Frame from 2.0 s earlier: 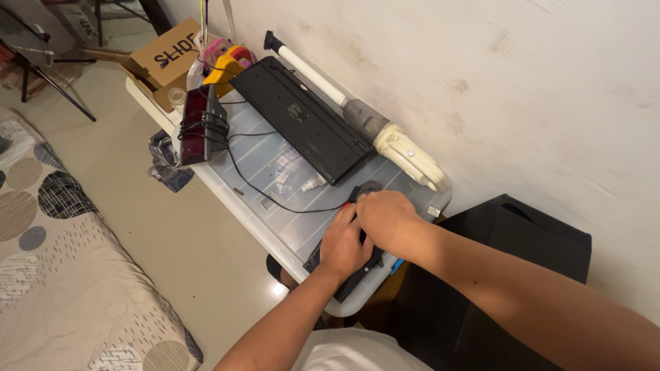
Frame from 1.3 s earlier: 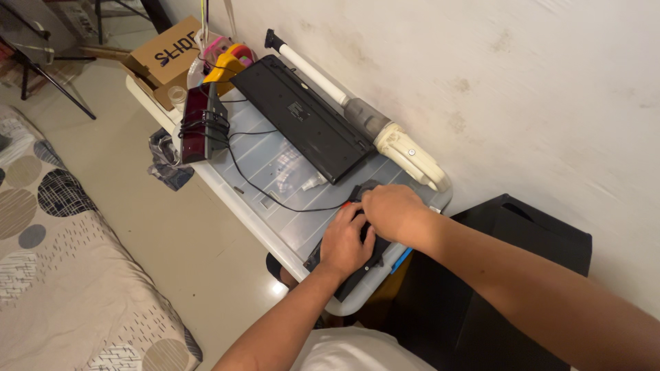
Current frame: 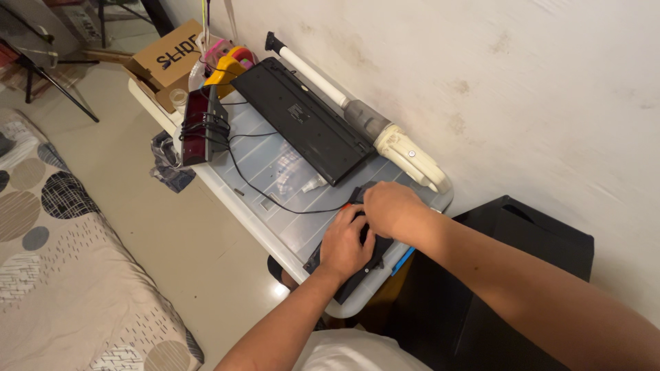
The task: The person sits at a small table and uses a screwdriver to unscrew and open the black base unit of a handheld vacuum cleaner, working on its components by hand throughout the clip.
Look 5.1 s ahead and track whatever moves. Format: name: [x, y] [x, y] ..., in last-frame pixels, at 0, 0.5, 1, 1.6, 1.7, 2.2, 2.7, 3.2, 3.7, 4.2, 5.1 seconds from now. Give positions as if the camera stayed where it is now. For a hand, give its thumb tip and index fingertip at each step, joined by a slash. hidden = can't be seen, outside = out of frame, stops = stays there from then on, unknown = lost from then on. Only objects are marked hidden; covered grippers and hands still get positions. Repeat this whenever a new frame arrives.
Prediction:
small black-handled screwdriver: hidden hidden hidden hidden hidden [402, 217] [409, 208] [408, 214] [403, 219] [395, 221] [360, 288]
left hand: [372, 233]/[371, 220] [372, 231]/[371, 216] [372, 230]/[371, 215] [373, 230]/[371, 216] [373, 230]/[370, 221] [376, 230]/[367, 222] [339, 209]/[334, 206] [276, 159]/[270, 158] [272, 162]/[268, 156] [334, 231]/[335, 219] [322, 304]/[316, 283]
right hand: [380, 224]/[383, 213] [383, 228]/[382, 217] [382, 228]/[381, 218] [386, 230]/[385, 225] [388, 230]/[389, 224] [397, 224]/[400, 223] [407, 212]/[406, 216] [408, 217]/[404, 223] [406, 226]/[401, 224] [400, 232]/[399, 223] [356, 296]/[359, 283]

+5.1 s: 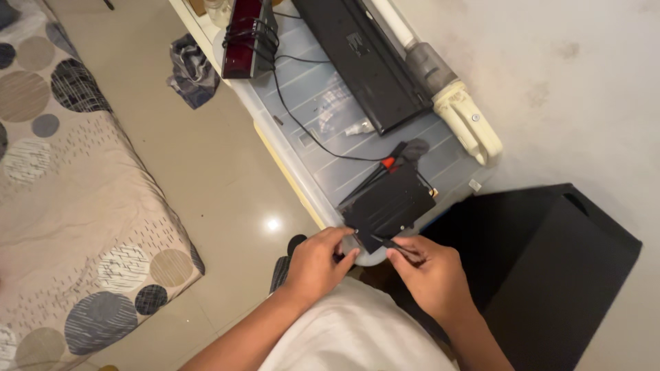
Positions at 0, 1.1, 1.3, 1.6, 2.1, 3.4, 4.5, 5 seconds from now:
small black-handled screwdriver: [397, 246] [381, 237] [380, 235] [370, 235] [370, 233] [367, 238] [374, 234] [378, 232]
left hand: [356, 253]/[353, 233] [357, 245]/[357, 220] [359, 239]/[360, 227] [358, 238]/[359, 229] [364, 241]/[374, 225] [365, 245]/[375, 229] [359, 244]/[362, 218] [358, 238]/[364, 235]
right hand: [393, 254]/[397, 241] [375, 241]/[381, 233] [373, 239]/[380, 233] [364, 241]/[369, 232] [363, 240]/[373, 234] [365, 243]/[374, 239] [363, 238]/[380, 242] [362, 226]/[375, 246]

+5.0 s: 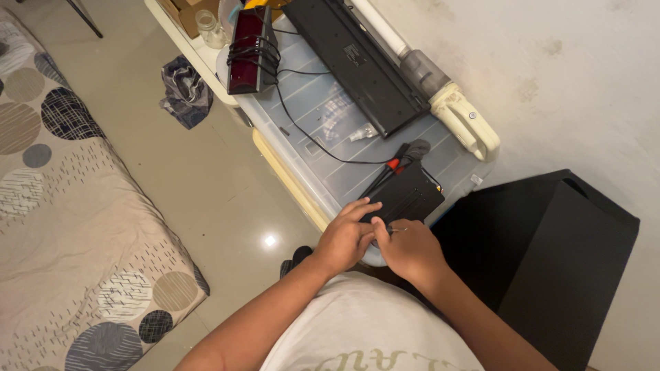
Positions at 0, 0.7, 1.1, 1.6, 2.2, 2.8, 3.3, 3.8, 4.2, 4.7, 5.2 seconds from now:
left hand: [374, 237]/[380, 233] [378, 245]/[381, 209] [374, 236]/[378, 229] [372, 236]/[378, 228] [373, 236]/[377, 229] [378, 244]/[378, 211] [368, 234]/[383, 227] [375, 237]/[375, 229] stops
right hand: [378, 225]/[391, 244] [373, 236]/[391, 236] [377, 228]/[397, 241] [374, 234]/[391, 242] [375, 226]/[394, 244] [379, 237]/[385, 233] [367, 237]/[393, 241] [375, 234]/[395, 240] [385, 241]/[397, 233] [385, 241]/[388, 230] [384, 238]/[390, 231]

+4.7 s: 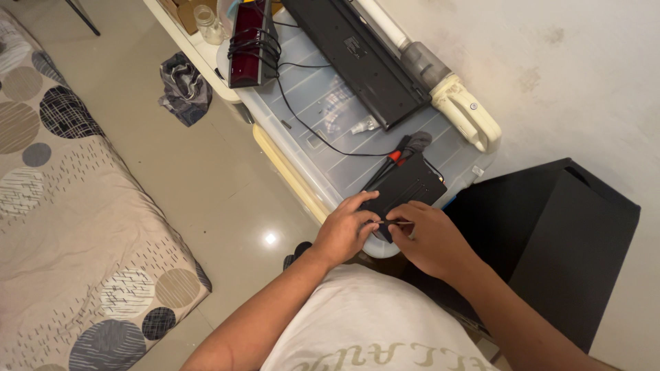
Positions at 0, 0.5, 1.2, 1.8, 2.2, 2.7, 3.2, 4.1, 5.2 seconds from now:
right hand: [389, 229]/[391, 219] [388, 227]/[394, 220] [387, 228]/[389, 220] [392, 231]/[387, 225] [383, 230]/[396, 220] [384, 232]/[390, 220] [375, 229]/[386, 223] [381, 228]/[387, 217] [383, 231]/[385, 221]

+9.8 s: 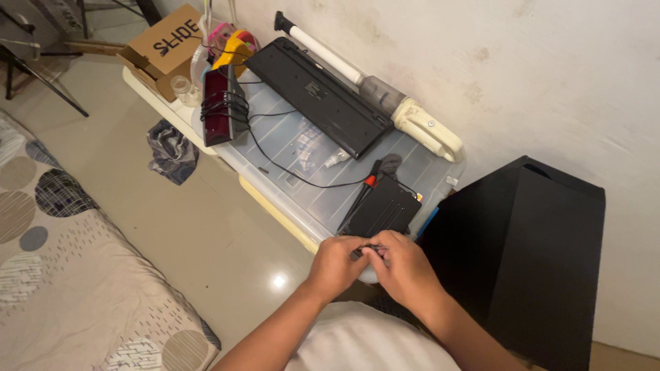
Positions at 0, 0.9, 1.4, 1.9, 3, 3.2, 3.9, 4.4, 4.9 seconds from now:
right hand: [365, 255]/[370, 247] [364, 249]/[369, 241] [364, 247]/[371, 238] [364, 245]/[371, 238] [365, 244]/[372, 237] [365, 247]/[371, 241] [365, 247]/[369, 241] [366, 247]/[371, 241] [384, 240]/[385, 211]

